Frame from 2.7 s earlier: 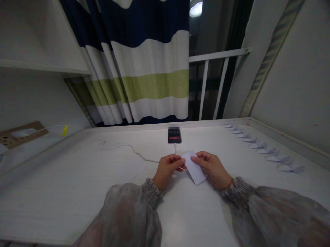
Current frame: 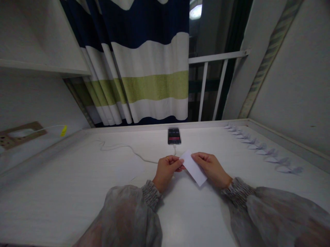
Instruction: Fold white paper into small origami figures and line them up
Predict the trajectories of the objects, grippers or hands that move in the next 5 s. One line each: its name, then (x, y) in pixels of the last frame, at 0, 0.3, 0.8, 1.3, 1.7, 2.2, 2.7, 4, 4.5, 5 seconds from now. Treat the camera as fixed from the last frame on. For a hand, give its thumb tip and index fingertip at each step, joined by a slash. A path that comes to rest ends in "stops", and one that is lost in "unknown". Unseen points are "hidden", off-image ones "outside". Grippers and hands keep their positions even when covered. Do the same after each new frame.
white folded paper: (193, 169) (194, 169) (189, 165) (191, 163) (190, 163) (190, 164) (192, 177) (188, 171) (196, 168) (191, 174)
left hand: (185, 160)/(182, 162) (185, 161)/(183, 161) (181, 156)/(179, 158) (183, 159)/(180, 157) (181, 157)/(179, 158) (182, 157)/(180, 160) (188, 164)/(186, 165) (186, 163)/(185, 164) (183, 161)/(182, 163) (190, 165)/(188, 167)
right hand: (191, 156)/(189, 162) (191, 156)/(189, 161) (190, 158)/(186, 161) (191, 156)/(187, 158) (191, 156)/(187, 159) (191, 156)/(188, 161) (187, 168)/(189, 173) (189, 162)/(189, 167) (195, 158)/(197, 162) (193, 156)/(191, 160)

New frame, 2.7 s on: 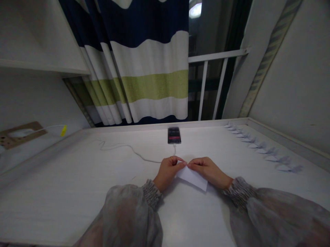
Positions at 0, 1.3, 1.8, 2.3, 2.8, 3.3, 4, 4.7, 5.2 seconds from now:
white folded paper: (192, 176) (188, 170) (196, 167) (191, 173) (188, 162) (185, 167) (191, 167) stops
left hand: (188, 163)/(186, 165) (186, 162)/(185, 163) (183, 160)/(182, 162) (190, 164)/(188, 166) (185, 158)/(185, 159) (180, 154)/(183, 160) (189, 166)/(190, 162) (188, 163)/(186, 162) (188, 161)/(186, 163)
right hand: (187, 167)/(189, 172) (189, 161)/(189, 166) (195, 157)/(197, 161) (193, 155)/(191, 160) (187, 160)/(184, 160) (193, 165)/(180, 158) (190, 160)/(189, 162) (191, 158)/(196, 162) (190, 158)/(190, 162)

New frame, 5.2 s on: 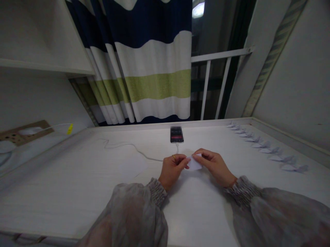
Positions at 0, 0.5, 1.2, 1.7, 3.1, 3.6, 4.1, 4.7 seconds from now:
white folded paper: (194, 163) (194, 164) (194, 164) (193, 165) (188, 167) (186, 164) (188, 166) (177, 161)
left hand: (191, 159)/(189, 161) (190, 158)/(189, 160) (190, 158)/(188, 160) (191, 159)/(190, 162) (190, 158)/(186, 160) (183, 154)/(180, 157) (187, 157)/(184, 159) (177, 150)/(174, 153)
right hand: (193, 156)/(193, 160) (194, 156)/(194, 161) (195, 156)/(194, 162) (195, 157)/(193, 163) (189, 161)/(191, 169) (190, 159)/(192, 167) (190, 158)/(189, 163) (195, 157)/(196, 163)

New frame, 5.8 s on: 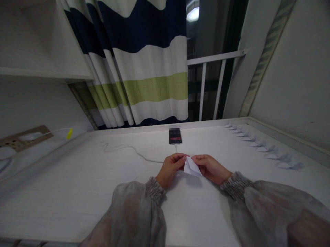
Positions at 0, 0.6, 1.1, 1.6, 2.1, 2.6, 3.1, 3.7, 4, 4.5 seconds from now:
white folded paper: (191, 167) (184, 167) (188, 170) (187, 174) (187, 170) stops
left hand: (188, 159)/(189, 158) (181, 161)/(182, 163) (188, 162)/(189, 166) (187, 164)/(187, 169) (186, 162)/(186, 166) (188, 161)/(186, 164) stops
right hand: (191, 162)/(191, 163) (185, 173)/(182, 154) (192, 160)/(187, 157) (194, 168)/(184, 166) (198, 166)/(186, 167) (196, 166)/(187, 166) (191, 162)/(191, 167) (191, 161)/(192, 168) stops

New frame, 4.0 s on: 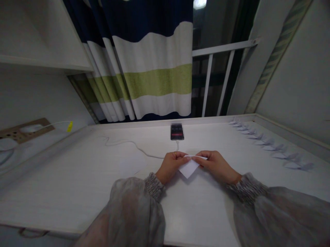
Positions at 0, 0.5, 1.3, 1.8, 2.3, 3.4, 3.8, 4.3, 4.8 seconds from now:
right hand: (193, 157)/(196, 165) (193, 157)/(195, 166) (193, 155)/(193, 159) (194, 154)/(191, 155) (194, 156)/(191, 154) (194, 157)/(194, 160) (195, 153)/(195, 158) (196, 152)/(198, 161) (191, 157)/(192, 160)

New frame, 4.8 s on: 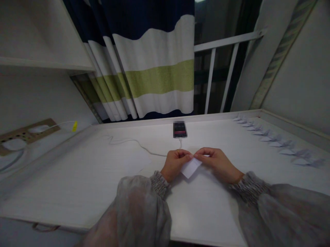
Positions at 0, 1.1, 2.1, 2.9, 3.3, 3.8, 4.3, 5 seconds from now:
right hand: (195, 155)/(195, 158) (202, 154)/(195, 150) (204, 153)/(197, 155) (195, 157)/(198, 165) (197, 157)/(198, 163) (198, 152)/(201, 159) (199, 156)/(200, 160) (195, 157)/(194, 159)

